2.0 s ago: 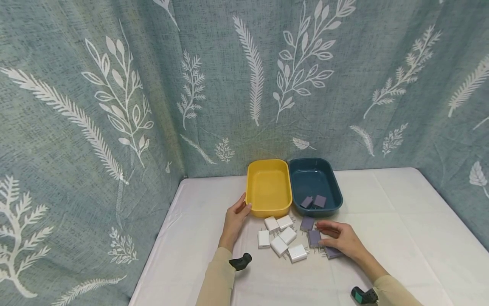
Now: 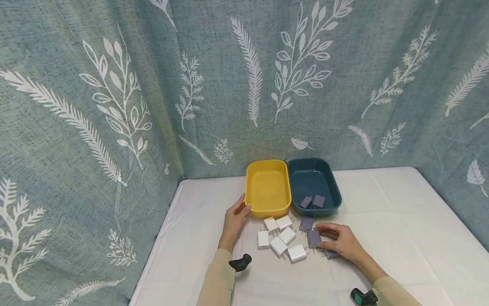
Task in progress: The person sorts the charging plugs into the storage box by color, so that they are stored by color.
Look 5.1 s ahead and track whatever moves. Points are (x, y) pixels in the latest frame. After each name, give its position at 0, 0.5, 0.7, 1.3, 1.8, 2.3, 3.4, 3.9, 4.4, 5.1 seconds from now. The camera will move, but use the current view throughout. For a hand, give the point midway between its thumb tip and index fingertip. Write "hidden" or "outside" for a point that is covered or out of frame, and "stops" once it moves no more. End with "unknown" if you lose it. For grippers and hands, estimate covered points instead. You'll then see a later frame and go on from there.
purple charging plug: (314, 239) (314, 239) (314, 238) (315, 237) (315, 235) (315, 231) (320, 225) (326, 218) (327, 214) (331, 204)
right hand: (305, 233) (305, 232) (305, 231) (306, 230) (307, 229) (307, 225) (311, 220) (318, 213) (319, 210) (323, 199)

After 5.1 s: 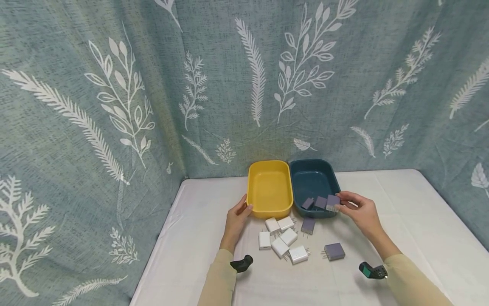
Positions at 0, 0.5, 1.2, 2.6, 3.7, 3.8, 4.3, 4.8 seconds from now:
purple charging plug: (333, 202) (334, 198) (335, 193) (321, 187) stops
right hand: (325, 197) (326, 193) (327, 188) (326, 201) (321, 220) (321, 222) (321, 229) (320, 233)

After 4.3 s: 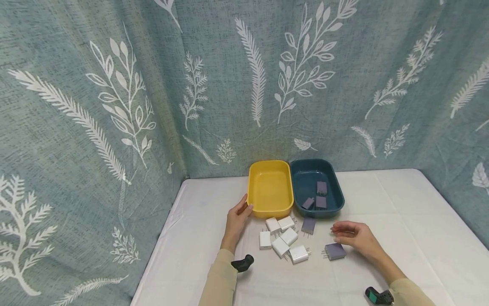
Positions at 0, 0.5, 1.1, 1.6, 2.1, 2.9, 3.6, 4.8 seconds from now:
purple charging plug: (335, 251) (335, 251) (335, 251) (334, 251) (335, 250) (335, 249) (335, 247) (335, 232)
right hand: (321, 229) (321, 233) (322, 237) (323, 241) (324, 244) (325, 241) (326, 238) (325, 227)

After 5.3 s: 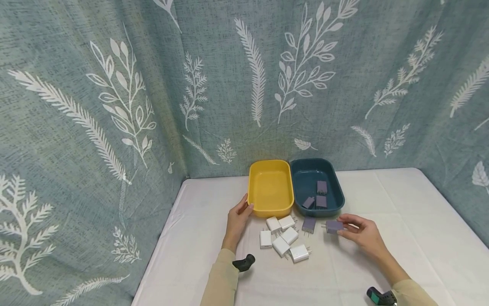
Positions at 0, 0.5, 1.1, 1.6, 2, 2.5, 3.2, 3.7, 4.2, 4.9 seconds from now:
purple charging plug: (335, 227) (335, 222) (336, 215) (335, 211) (335, 208) (337, 202) (336, 196) (335, 194) (327, 205) (327, 205)
right hand: (326, 222) (327, 218) (328, 212) (327, 207) (327, 204) (329, 200) (328, 194) stops

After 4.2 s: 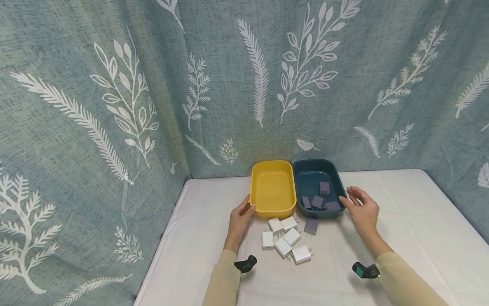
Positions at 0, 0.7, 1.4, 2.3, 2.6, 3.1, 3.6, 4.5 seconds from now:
right hand: (332, 190) (332, 193) (329, 200) (320, 208) (318, 211) (313, 217) (310, 219) (305, 221)

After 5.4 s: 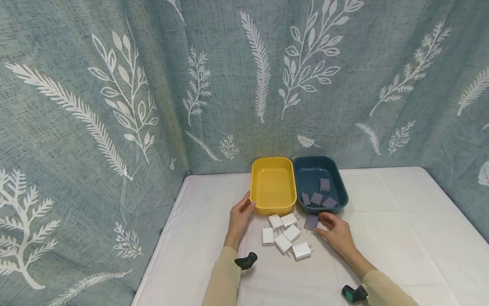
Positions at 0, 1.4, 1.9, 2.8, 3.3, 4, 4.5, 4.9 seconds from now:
purple charging plug: (311, 223) (311, 223) (311, 223) (308, 219) (310, 214) (313, 206) (315, 199) (315, 197)
right hand: (305, 219) (305, 220) (305, 221) (302, 217) (303, 214) (307, 205) (308, 198) (309, 195)

